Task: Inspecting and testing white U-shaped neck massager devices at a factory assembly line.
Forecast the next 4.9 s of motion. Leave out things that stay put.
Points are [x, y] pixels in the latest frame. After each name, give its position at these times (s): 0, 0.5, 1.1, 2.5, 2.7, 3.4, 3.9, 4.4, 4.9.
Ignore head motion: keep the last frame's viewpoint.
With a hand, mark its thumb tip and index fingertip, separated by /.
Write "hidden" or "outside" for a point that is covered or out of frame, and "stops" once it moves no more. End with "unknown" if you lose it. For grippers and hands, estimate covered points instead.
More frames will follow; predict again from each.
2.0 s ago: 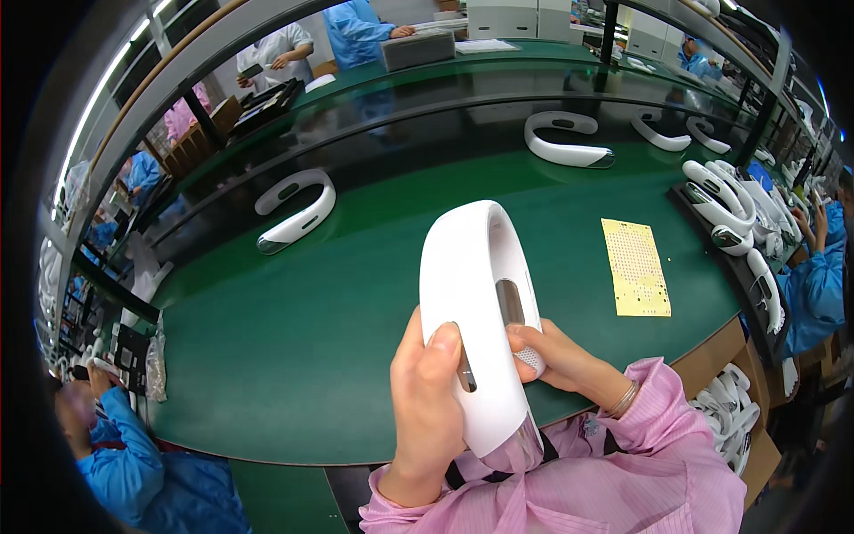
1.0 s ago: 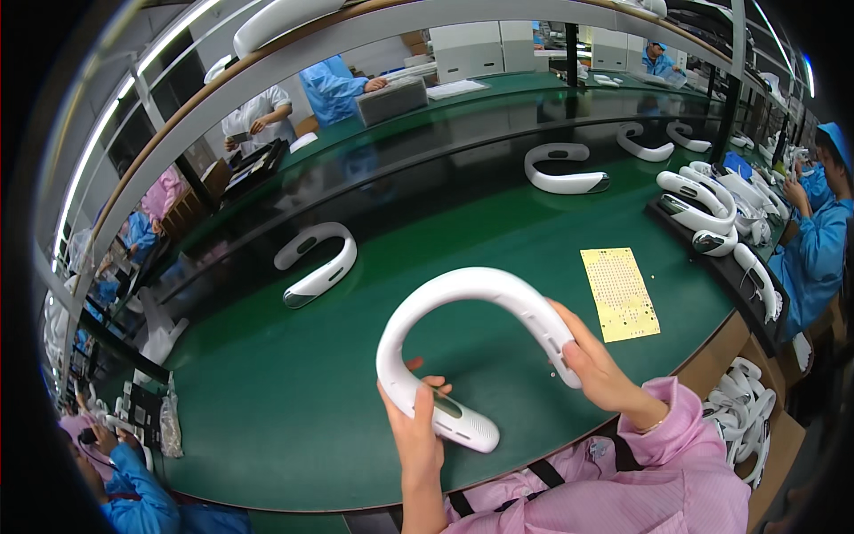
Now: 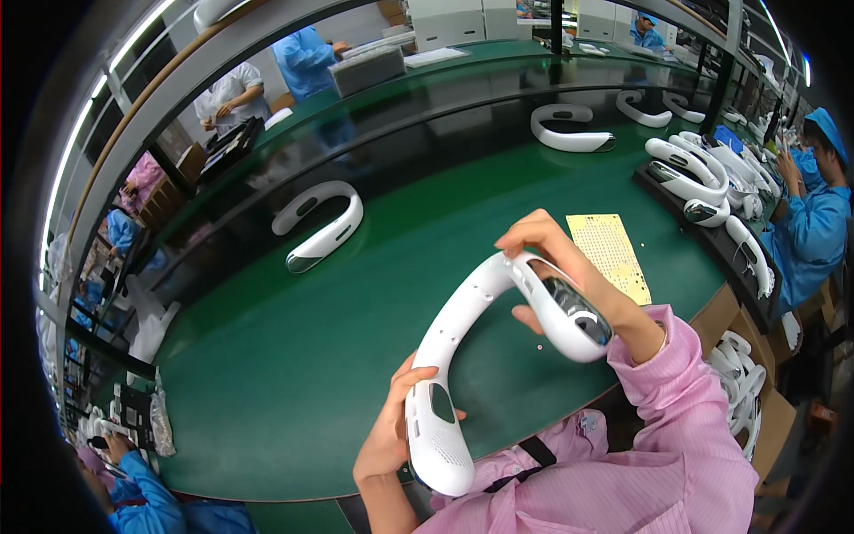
white U-shaped neck massager: [474, 294] [479, 361] [458, 389] [591, 121] stops
white U-shaped neck massager: [352, 207] [352, 207] [352, 207] [400, 213] [403, 255] [412, 270] [444, 285] [464, 286] [464, 348]
left hand: [427, 406]/[432, 366] [399, 406]/[375, 368] [349, 327]/[404, 332] [306, 344]/[346, 323] [335, 382]/[365, 365] [362, 395]/[403, 363] [420, 348]/[451, 325] [446, 372]/[464, 348] [421, 361]/[392, 340]
right hand: [516, 290]/[508, 254] [508, 300]/[505, 251] [496, 281]/[496, 269] [516, 337]/[501, 281] [525, 352]/[512, 308] [538, 349]/[514, 327] [501, 355]/[485, 354] [500, 352]/[486, 346] [550, 373]/[547, 283]

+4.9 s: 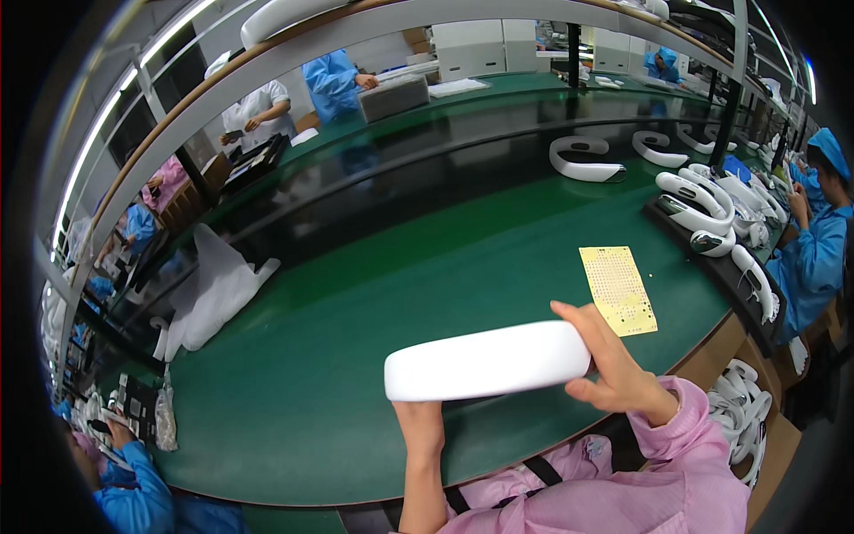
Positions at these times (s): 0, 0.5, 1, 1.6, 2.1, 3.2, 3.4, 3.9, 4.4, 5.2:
white U-shaped neck massager: [483, 362] [461, 379] [464, 357] [522, 336] [503, 423] [370, 331] [381, 336] [377, 313] [436, 179] [436, 179]
white U-shaped neck massager: hidden hidden [195, 317] [195, 317] [195, 317] [195, 317] [195, 317] [195, 317] [195, 317] [216, 300]
left hand: [440, 375]/[413, 356] [450, 375]/[451, 361] [456, 378]/[460, 366] [469, 442]/[434, 393] [361, 378]/[416, 372] [407, 361]/[392, 333] [417, 342]/[399, 320] [410, 319]/[394, 304] [318, 330]/[331, 338] [227, 325]/[215, 321]
right hand: [559, 386]/[559, 306] [539, 484]/[508, 349] [535, 375]/[493, 326] [577, 351]/[577, 312] [568, 282]/[525, 314] [529, 344]/[490, 380] [514, 439]/[498, 407] [505, 401]/[488, 377] [474, 255]/[456, 238] [418, 358]/[406, 337]

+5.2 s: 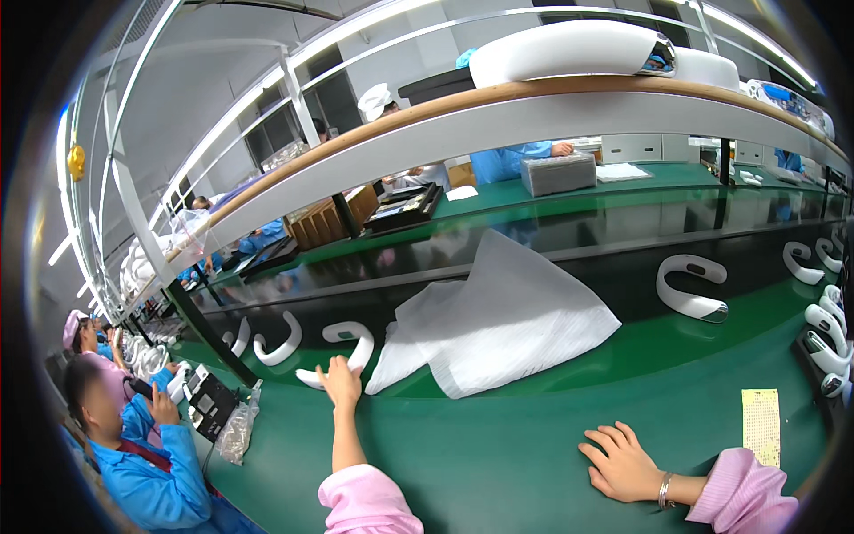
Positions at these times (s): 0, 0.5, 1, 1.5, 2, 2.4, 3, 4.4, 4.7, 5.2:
white U-shaped neck massager: [363, 347] hidden outside [751, 498] [694, 527] [718, 507] [806, 458] [778, 495] [790, 456] hidden
left hand: [358, 370]/[346, 361] outside/[516, 531] outside/[613, 507] [597, 523]/[629, 486] [650, 515]/[673, 489] [672, 505]/[680, 472] [750, 483]/[741, 463] [672, 490]/[685, 472] [654, 501]/[665, 486] outside/[648, 517]
right hand: [592, 472]/[587, 449] [629, 503]/[630, 441] [681, 502]/[663, 478] [690, 484]/[672, 470] [710, 455]/[696, 445] [707, 462]/[685, 456] [710, 465]/[694, 470] [756, 511]/[738, 479] [757, 476]/[769, 441] [771, 458]/[776, 416]

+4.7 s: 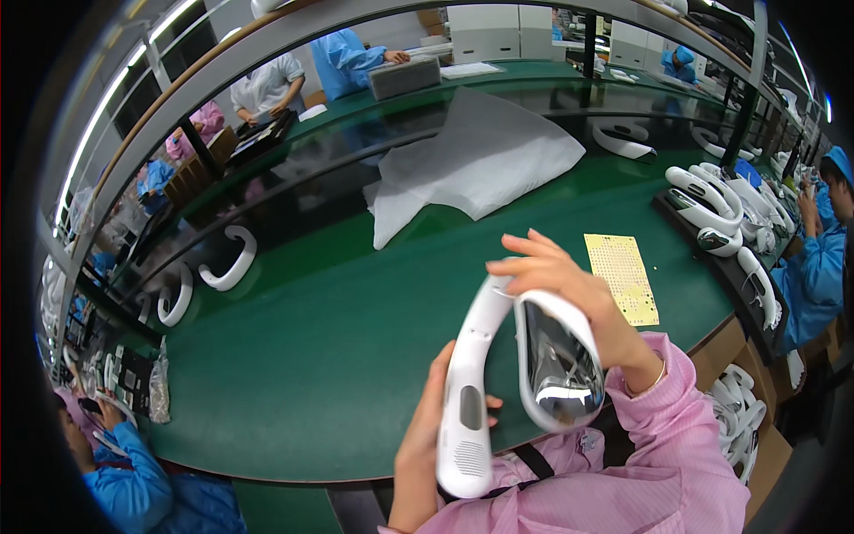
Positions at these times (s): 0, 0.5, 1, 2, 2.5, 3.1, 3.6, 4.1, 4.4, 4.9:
white U-shaped neck massager: [491, 296] [505, 359] [470, 423] [352, 311] [329, 205] [351, 188] stops
white U-shaped neck massager: [248, 248] [248, 248] [248, 248] [248, 248] [248, 248] [286, 165] [343, 256] [345, 284] [353, 280] [390, 278]
left hand: [435, 363]/[464, 351] [449, 425]/[407, 376] [353, 357]/[394, 367] [386, 343]/[380, 323] [325, 274]/[319, 264] [316, 237]/[307, 239] [324, 374]/[371, 338] [342, 390]/[371, 338] [349, 390]/[378, 343] [398, 348]/[424, 299]
right hand: [522, 335]/[513, 287] [547, 314]/[557, 265] [539, 276]/[510, 300] [502, 407]/[481, 390] [415, 242]/[397, 224] [461, 274]/[449, 226] [492, 323]/[460, 323] [489, 331]/[457, 338] [487, 329]/[458, 337] [480, 327]/[456, 341]

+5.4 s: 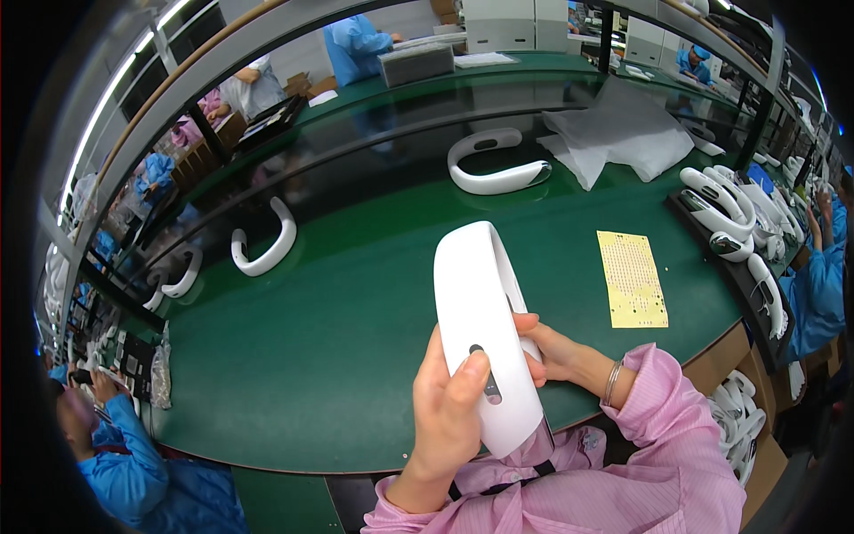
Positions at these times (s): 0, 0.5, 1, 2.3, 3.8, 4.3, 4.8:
white U-shaped neck massager: [467, 267] [470, 275] [455, 302] [491, 292] [519, 290] [313, 315] [269, 334]
white U-shaped neck massager: [286, 238] [286, 238] [286, 238] [286, 238] [286, 238] [286, 238] [427, 200]
left hand: [477, 350]/[497, 314] [481, 345]/[498, 310] [514, 414]/[465, 333] [515, 439]/[476, 365] [539, 449]/[501, 370] [331, 423]/[294, 367] [302, 411]/[280, 374]
right hand: [506, 323]/[485, 341] [504, 323]/[491, 320] [522, 429]/[510, 360] [522, 446]/[521, 375] [542, 449]/[540, 372] [456, 336]/[446, 308] [412, 222]/[415, 208]

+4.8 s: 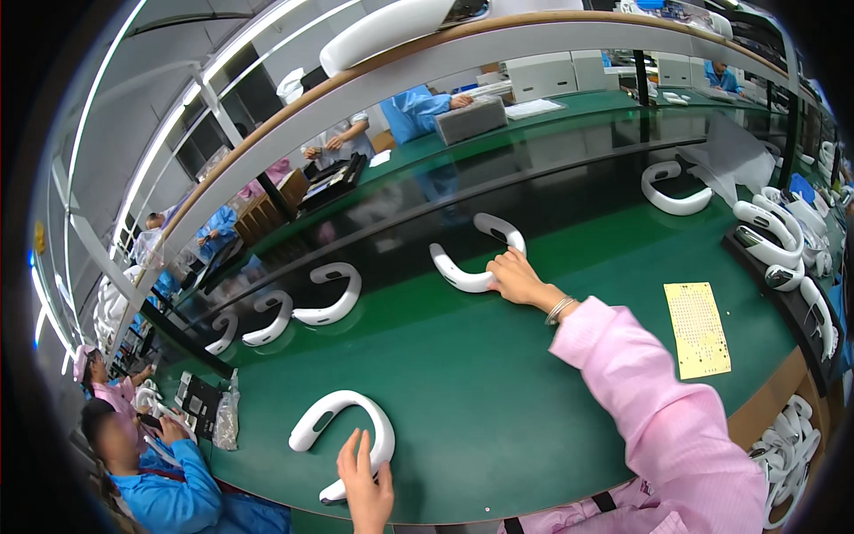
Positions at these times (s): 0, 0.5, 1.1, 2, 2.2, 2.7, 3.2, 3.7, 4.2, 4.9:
white U-shaped neck massager: [504, 271] [558, 395] [535, 357] [533, 367] [539, 373] [542, 379] [542, 368] [491, 446] [566, 441] [511, 505]
left hand: [387, 467]/[369, 436] [511, 432]/[489, 389] [451, 435]/[488, 425] [513, 414]/[551, 401] [530, 423]/[557, 406] [532, 438]/[555, 411] [509, 440]/[476, 404] [518, 421]/[533, 397] [516, 513]/[487, 464] [416, 429]/[465, 412]
right hand: [490, 288]/[492, 275] [627, 385]/[586, 317] [620, 390]/[599, 391] [594, 363]/[560, 396] [592, 366]/[557, 398] [594, 368]/[560, 403] [638, 386]/[611, 356] [558, 480]/[527, 423] [613, 422]/[637, 387] [618, 357]/[579, 382]

